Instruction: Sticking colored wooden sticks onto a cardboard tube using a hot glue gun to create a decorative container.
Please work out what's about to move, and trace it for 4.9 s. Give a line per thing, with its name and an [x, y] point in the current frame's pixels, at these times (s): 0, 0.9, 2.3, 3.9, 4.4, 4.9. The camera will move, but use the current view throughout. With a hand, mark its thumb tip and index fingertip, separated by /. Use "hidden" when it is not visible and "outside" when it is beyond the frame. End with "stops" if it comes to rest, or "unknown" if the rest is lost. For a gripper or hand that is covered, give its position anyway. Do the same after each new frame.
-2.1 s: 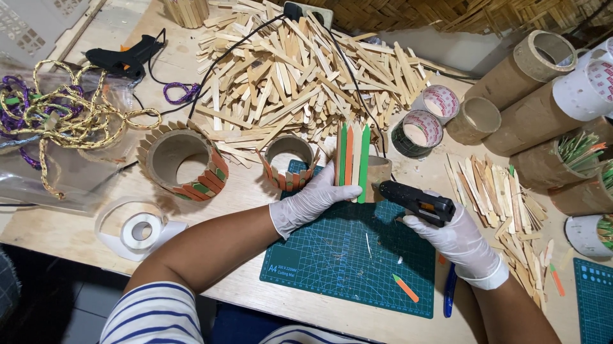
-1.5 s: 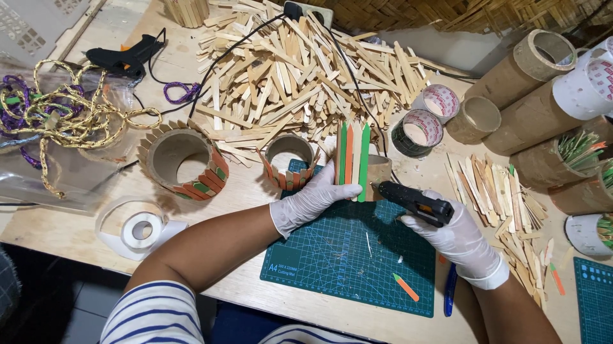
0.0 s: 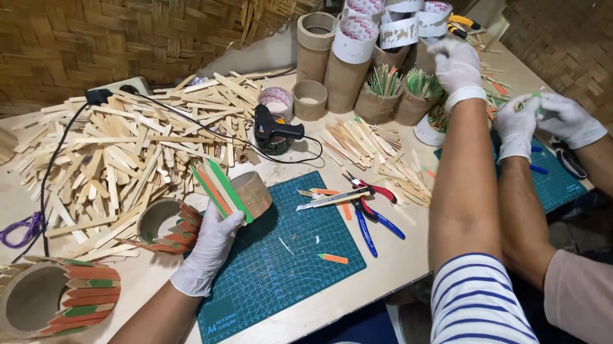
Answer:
cardboard tube with colored sticks: [238, 196] [228, 199] [235, 205] [251, 196] [255, 197] [257, 201]
orange pointed wooden stick: hidden hidden hidden hidden [283, 184] [263, 190]
left hand: [243, 210]/[235, 180] [234, 218]/[230, 207] [240, 220]/[233, 191] [268, 205]/[255, 184] [267, 209]/[253, 183] [267, 219]/[249, 183]
right hand: [442, 56]/[428, 51] [429, 55]/[422, 52] [429, 74]/[434, 79] unknown

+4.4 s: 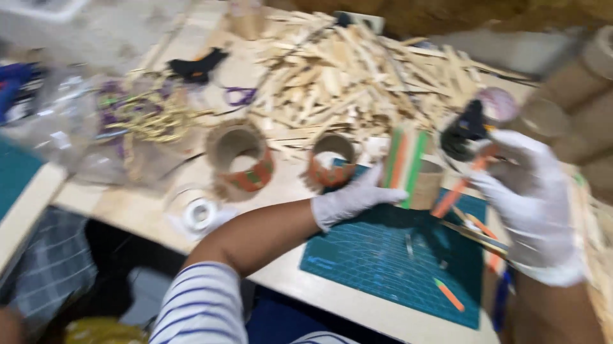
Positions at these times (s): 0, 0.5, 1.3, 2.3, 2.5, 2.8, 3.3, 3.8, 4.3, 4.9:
orange pointed wooden stick: [462, 184] [441, 177] [433, 180] [430, 182] [429, 182] [430, 182] stops
left hand: [419, 194]/[416, 163] [412, 203]/[414, 160] [415, 204]/[418, 160] stops
right hand: [467, 179]/[495, 133] [432, 177]/[457, 129] [424, 179]/[447, 133] [424, 183]/[447, 139] [424, 184]/[447, 139] [424, 184]/[447, 140] [429, 190]/[448, 139] [419, 218]/[443, 184] [415, 215]/[435, 187] [411, 213]/[433, 187]

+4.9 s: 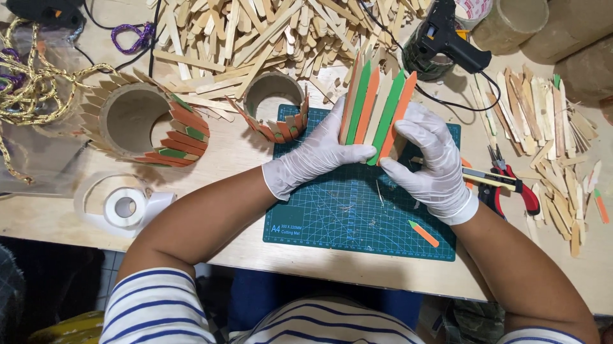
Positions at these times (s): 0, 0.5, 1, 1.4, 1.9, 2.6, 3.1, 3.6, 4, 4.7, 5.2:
cardboard tube with colored sticks: [377, 123] [377, 123] [377, 122] [370, 109] stops
black hot glue gun: [447, 36] [447, 36] [447, 36] [441, 30] [505, 90] [445, 166] [438, 164] [452, 155] [449, 158] [439, 162] [438, 162]
orange pointed wooden stick: [398, 117] [398, 116] [391, 124] [371, 96] [375, 102] [374, 103] [379, 103] stops
left hand: [379, 151]/[372, 90] [378, 153]/[369, 88] [375, 159]/[359, 85] [364, 135]/[369, 89] [368, 140]/[359, 85] [378, 140]/[357, 80] [377, 142]/[356, 82] [378, 137]/[355, 80] [377, 139]/[355, 83] stops
right hand: [375, 159]/[396, 123] [375, 159]/[394, 124] [425, 135]/[435, 93] [449, 71]/[468, 22] [463, 118]/[470, 95] [420, 182]/[425, 168] [417, 184]/[412, 186] [421, 178]/[420, 169] [424, 176]/[422, 171] [406, 182]/[422, 164] [404, 182]/[420, 162]

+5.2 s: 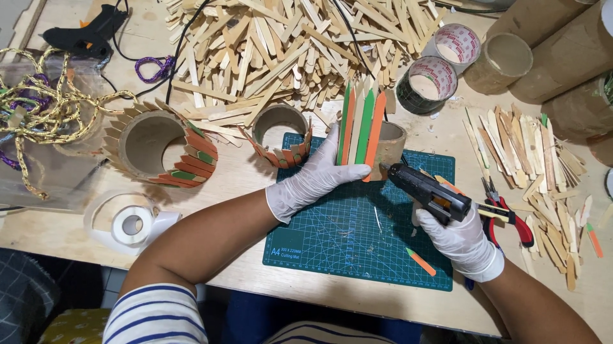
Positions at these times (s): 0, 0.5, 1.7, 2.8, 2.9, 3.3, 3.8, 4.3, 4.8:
black hot glue gun: [430, 192] [430, 192] [429, 192] [420, 193] [422, 193] [446, 76] [434, 76] stops
right hand: [399, 210]/[414, 191] [402, 209]/[413, 194] [404, 206]/[414, 201] [412, 204]/[418, 200] [419, 205]/[421, 201] [436, 102]/[458, 79] [520, 105]/[528, 89] [489, 136]/[483, 120] [502, 118]/[504, 84]

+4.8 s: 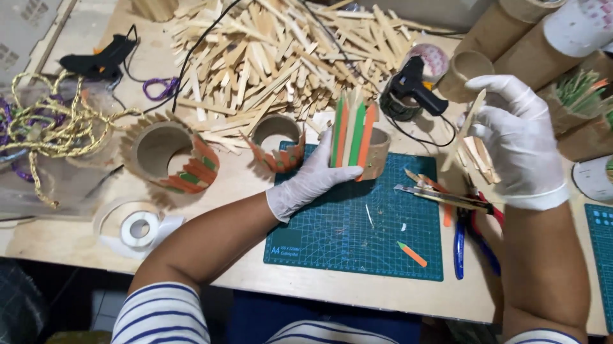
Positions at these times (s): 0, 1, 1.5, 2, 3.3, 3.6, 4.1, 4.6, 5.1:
plain pointed wooden stick: [464, 131] [380, 151] [378, 150] [374, 153] [375, 152] [374, 152] [372, 149] stops
right hand: [470, 115]/[468, 87] [387, 146]/[392, 106] [381, 147]/[387, 104] [377, 147]/[380, 108] [377, 148]/[382, 109] [376, 148]/[381, 107] [370, 153]/[373, 107] [386, 193]/[371, 126] [394, 162]/[384, 117]

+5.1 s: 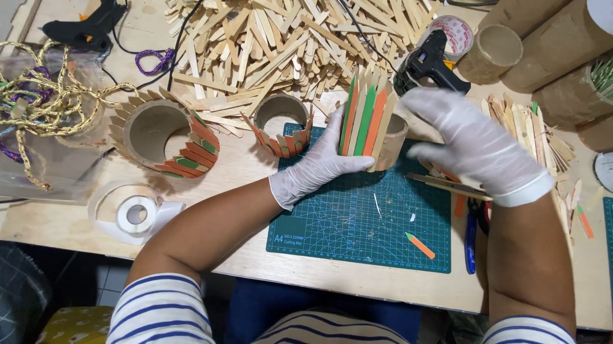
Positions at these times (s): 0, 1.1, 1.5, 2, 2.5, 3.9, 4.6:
black hot glue gun: [433, 62] [449, 170] [428, 183] stops
right hand: [410, 149]/[403, 99] [417, 183]/[425, 157] [403, 195]/[410, 177] [401, 194]/[406, 178] [397, 197]/[401, 182] [396, 197]/[404, 184] [395, 199]/[403, 187]

